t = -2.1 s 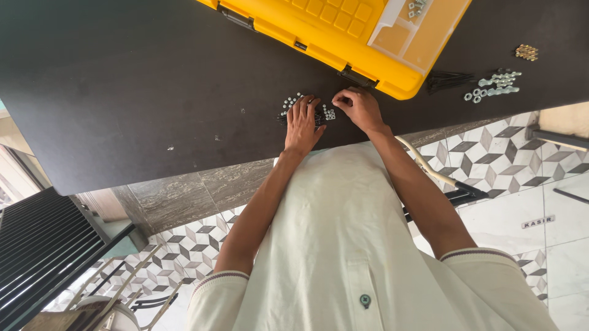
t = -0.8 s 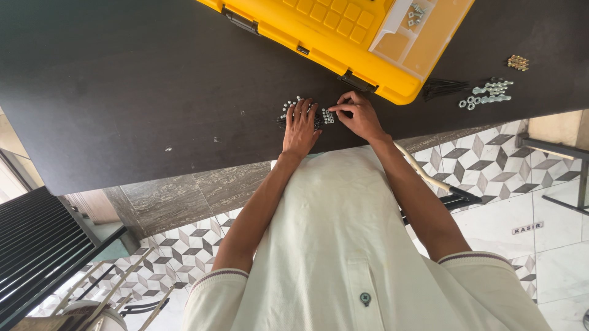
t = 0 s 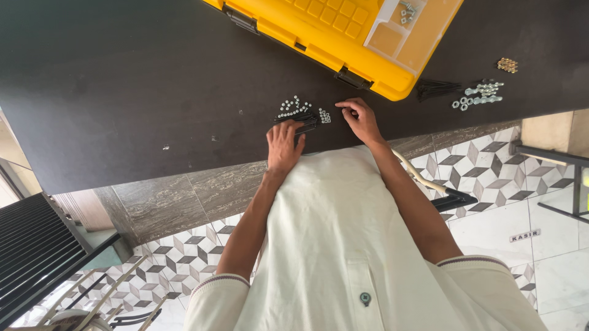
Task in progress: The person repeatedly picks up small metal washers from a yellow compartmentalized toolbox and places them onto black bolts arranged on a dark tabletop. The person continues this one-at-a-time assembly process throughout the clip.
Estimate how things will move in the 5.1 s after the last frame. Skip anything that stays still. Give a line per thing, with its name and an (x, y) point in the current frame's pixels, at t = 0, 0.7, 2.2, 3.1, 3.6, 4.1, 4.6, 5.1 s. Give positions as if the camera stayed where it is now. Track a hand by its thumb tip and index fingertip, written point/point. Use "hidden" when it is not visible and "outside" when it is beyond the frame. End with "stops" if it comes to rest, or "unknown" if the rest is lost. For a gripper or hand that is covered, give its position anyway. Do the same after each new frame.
small silver nut: hidden hidden hidden outside (454, 55) (402, 138) (341, 152) (335, 130)
left hand: (304, 135)/(299, 122) (298, 128)/(297, 124) (400, 32)/(403, 17) (397, 38)/(402, 25) (431, 49)/(431, 38) (406, 138)/(401, 135) (340, 154)/(335, 153) (320, 158)/(317, 156)
right hand: (344, 109)/(338, 104) (341, 121)/(343, 109) outside outside (461, 57)/(459, 53) (409, 140)/(407, 139) (346, 154)/(342, 151) (337, 132)/(338, 129)

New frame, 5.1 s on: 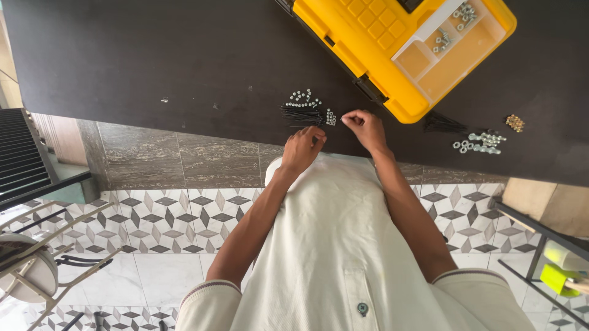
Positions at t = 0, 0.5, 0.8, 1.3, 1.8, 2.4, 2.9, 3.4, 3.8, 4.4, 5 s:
left hand: (323, 139)/(320, 137) (334, 156)/(334, 134) (336, 156)/(336, 132) (336, 155)/(337, 130) (336, 154)/(337, 129) (336, 155)/(336, 129) (337, 154)/(334, 127) (338, 154)/(335, 127) (338, 154)/(335, 127) (338, 152)/(333, 123) (361, 110)/(361, 100)
right hand: (344, 120)/(346, 117) (345, 112)/(347, 109) (342, 113)/(345, 111) (340, 114)/(343, 112) (341, 115)/(342, 113) (343, 119)/(344, 113) (343, 123)/(345, 117) (340, 126)/(346, 121) (341, 126)/(346, 121) (347, 127)/(348, 121) (408, 140)/(396, 138)

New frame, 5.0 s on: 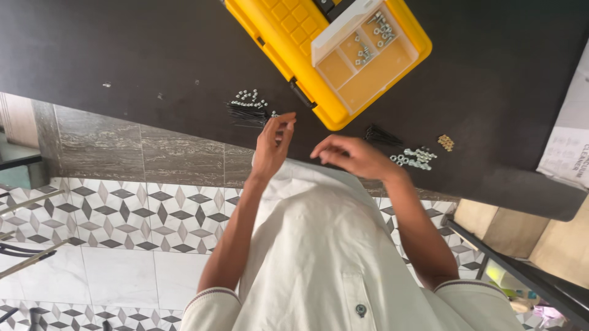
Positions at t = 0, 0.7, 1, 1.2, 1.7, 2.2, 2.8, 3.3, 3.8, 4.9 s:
small silver nut: hidden hidden hidden hidden (391, 67) (387, 81) (333, 174) (288, 167) (285, 159) (294, 146)
left hand: (290, 127)/(291, 118) (363, 103)/(372, 92) (364, 103)/(373, 95) (365, 103)/(375, 95) (365, 102)/(374, 94) (369, 112)/(372, 97) (333, 176)/(333, 168) (283, 169)/(283, 165) (277, 160)/(280, 155) (282, 166)/(292, 146)
right hand: (326, 159)/(317, 156) (394, 88)/(383, 51) (393, 92)/(392, 54) (393, 84)/(398, 57) (392, 71)/(395, 61) (388, 84)/(394, 76) (337, 174)/(336, 169) (294, 170)/(291, 166) (287, 163)/(288, 158) (294, 148)/(299, 142)

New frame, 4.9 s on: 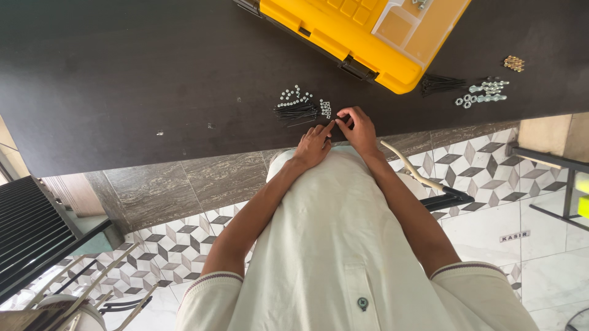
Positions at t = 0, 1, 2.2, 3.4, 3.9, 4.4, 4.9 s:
left hand: (328, 144)/(333, 121) (327, 144)/(323, 117) (325, 144)/(324, 117) (327, 143)/(325, 115) (331, 145)/(324, 116) (367, 107)/(371, 94) (423, 52)/(425, 23)
right hand: (336, 122)/(340, 114) (329, 117)/(338, 114) (335, 116)/(338, 114) (334, 114)/(337, 111) (335, 115)/(338, 109) (399, 106)/(394, 104) outside

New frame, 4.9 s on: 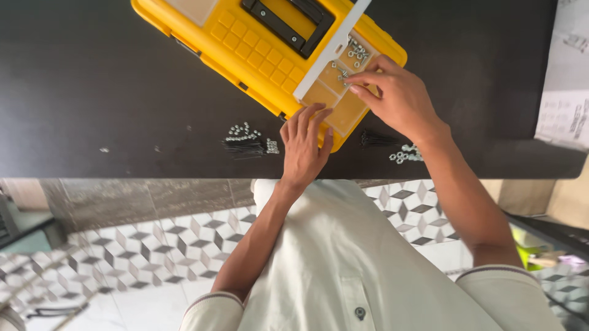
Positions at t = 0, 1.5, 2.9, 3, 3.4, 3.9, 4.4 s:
small silver nut: hidden (356, 92) (287, 190) (283, 189) (277, 179) (269, 174) (268, 173)
left hand: (329, 130)/(328, 109) (343, 129)/(338, 110) (283, 189)/(291, 186) (283, 188)/(288, 186) (278, 182)/(278, 175) (262, 195)/(266, 183) (258, 197)/(263, 180)
right hand: (353, 89)/(349, 79) (360, 93)/(358, 85) (290, 191)/(287, 186) (288, 191)/(285, 186) (279, 182)/(280, 176) (275, 177)/(274, 169) (272, 177)/(274, 174)

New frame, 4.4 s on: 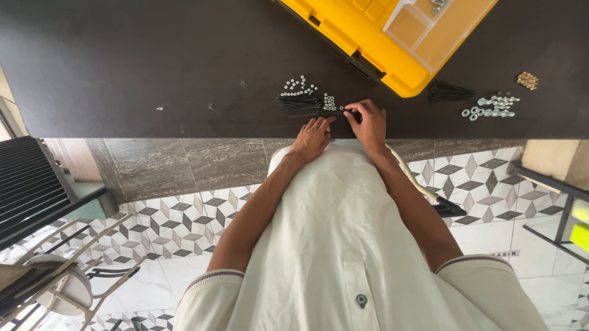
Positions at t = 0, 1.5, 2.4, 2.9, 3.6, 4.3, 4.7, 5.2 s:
small silver nut: (341, 109) (340, 105) (343, 96) hidden hidden hidden hidden hidden
left hand: (328, 137)/(334, 118) (328, 138)/(335, 116) (343, 131)/(342, 126) (449, 44)/(452, 34) outside (452, 7)/outside outside outside
right hand: (345, 114)/(348, 110) (342, 106)/(344, 105) (366, 119)/(356, 118) (480, 38)/(466, 42) outside outside outside outside

